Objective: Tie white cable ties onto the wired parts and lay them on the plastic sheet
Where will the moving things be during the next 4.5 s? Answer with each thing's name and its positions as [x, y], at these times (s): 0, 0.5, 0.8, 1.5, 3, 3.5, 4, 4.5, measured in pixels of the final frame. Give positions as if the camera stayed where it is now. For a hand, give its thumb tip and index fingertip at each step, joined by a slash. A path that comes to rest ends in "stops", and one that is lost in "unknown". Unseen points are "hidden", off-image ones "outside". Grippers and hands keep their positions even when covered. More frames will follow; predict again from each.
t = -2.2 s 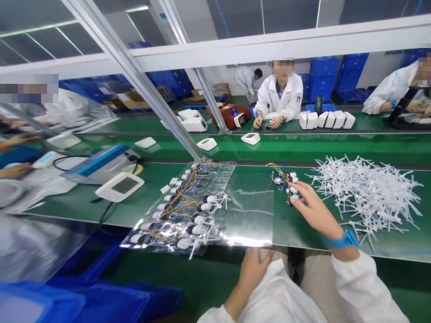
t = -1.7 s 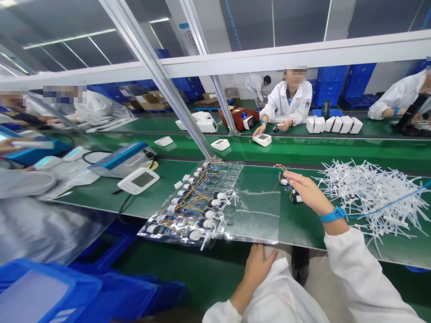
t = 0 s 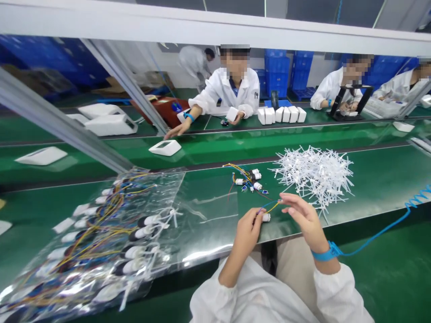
black-and-white pump with wires and small valve: [265, 217] [265, 217] [264, 215] [259, 206] [265, 211] stops
white cross-shaped plastic tie: hidden hidden hidden [335, 171] [278, 199] [281, 202] stops
left hand: [261, 212]/[266, 214] [260, 211]/[267, 212] [260, 211]/[267, 211] [249, 205]/[257, 203] [264, 215]/[260, 206] stops
right hand: [288, 208]/[281, 199] [349, 170]/[347, 169] [333, 170]/[331, 164] [334, 166]/[334, 170] [277, 201]/[276, 204] [272, 207]/[273, 205] stops

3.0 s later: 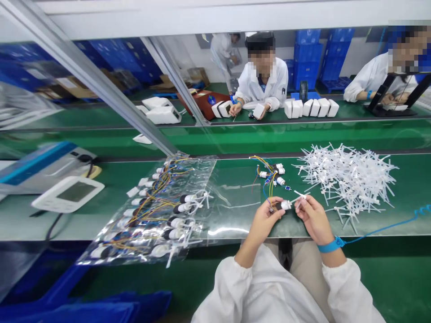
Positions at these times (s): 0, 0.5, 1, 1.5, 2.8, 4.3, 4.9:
right hand: [301, 199]/[299, 202] [295, 204]/[296, 202] [294, 204]/[297, 203] [293, 205]/[298, 205] [292, 209]/[295, 198] [291, 208]/[295, 205] [290, 205]/[291, 205]

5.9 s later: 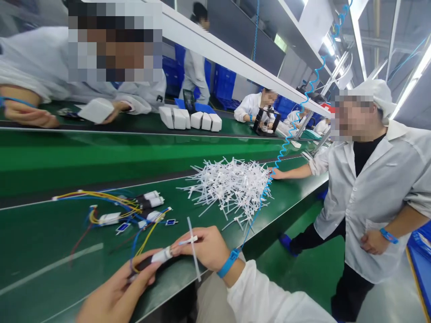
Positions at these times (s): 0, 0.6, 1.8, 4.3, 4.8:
black-and-white pump with wires and small valve: [158, 257] [160, 253] [159, 256] [168, 246] [161, 249]
white cross-shaped plastic tie: [193, 240] [188, 240] [185, 242] [200, 233] [191, 238]
right hand: [163, 255]/[170, 250] [173, 249]/[176, 247] [173, 250]/[175, 248] [170, 241]/[175, 243] [168, 247]/[171, 244]

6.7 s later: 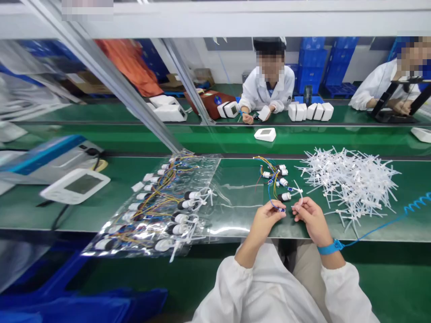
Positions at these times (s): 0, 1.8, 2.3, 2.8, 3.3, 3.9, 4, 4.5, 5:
left hand: [287, 214]/[283, 210] [294, 210]/[292, 206] [291, 211]/[289, 209] [291, 212]/[289, 210] stops

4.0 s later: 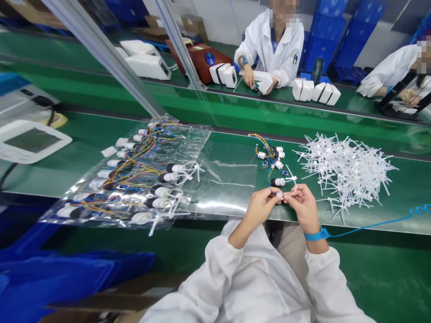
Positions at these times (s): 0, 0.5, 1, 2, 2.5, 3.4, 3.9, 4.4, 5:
left hand: [282, 197]/[283, 195] [281, 196]/[283, 195] [280, 196]/[282, 197] [278, 192]/[275, 189] [284, 194]/[279, 190] [282, 195]/[282, 193] [282, 194]/[281, 193] stops
right hand: [285, 195]/[292, 190] [284, 196]/[286, 192] [283, 196]/[284, 196] [279, 191]/[280, 191] [281, 192]/[282, 192] [284, 193]/[282, 193] [285, 193]/[284, 192] [285, 195]/[284, 195] [283, 195]/[283, 199]

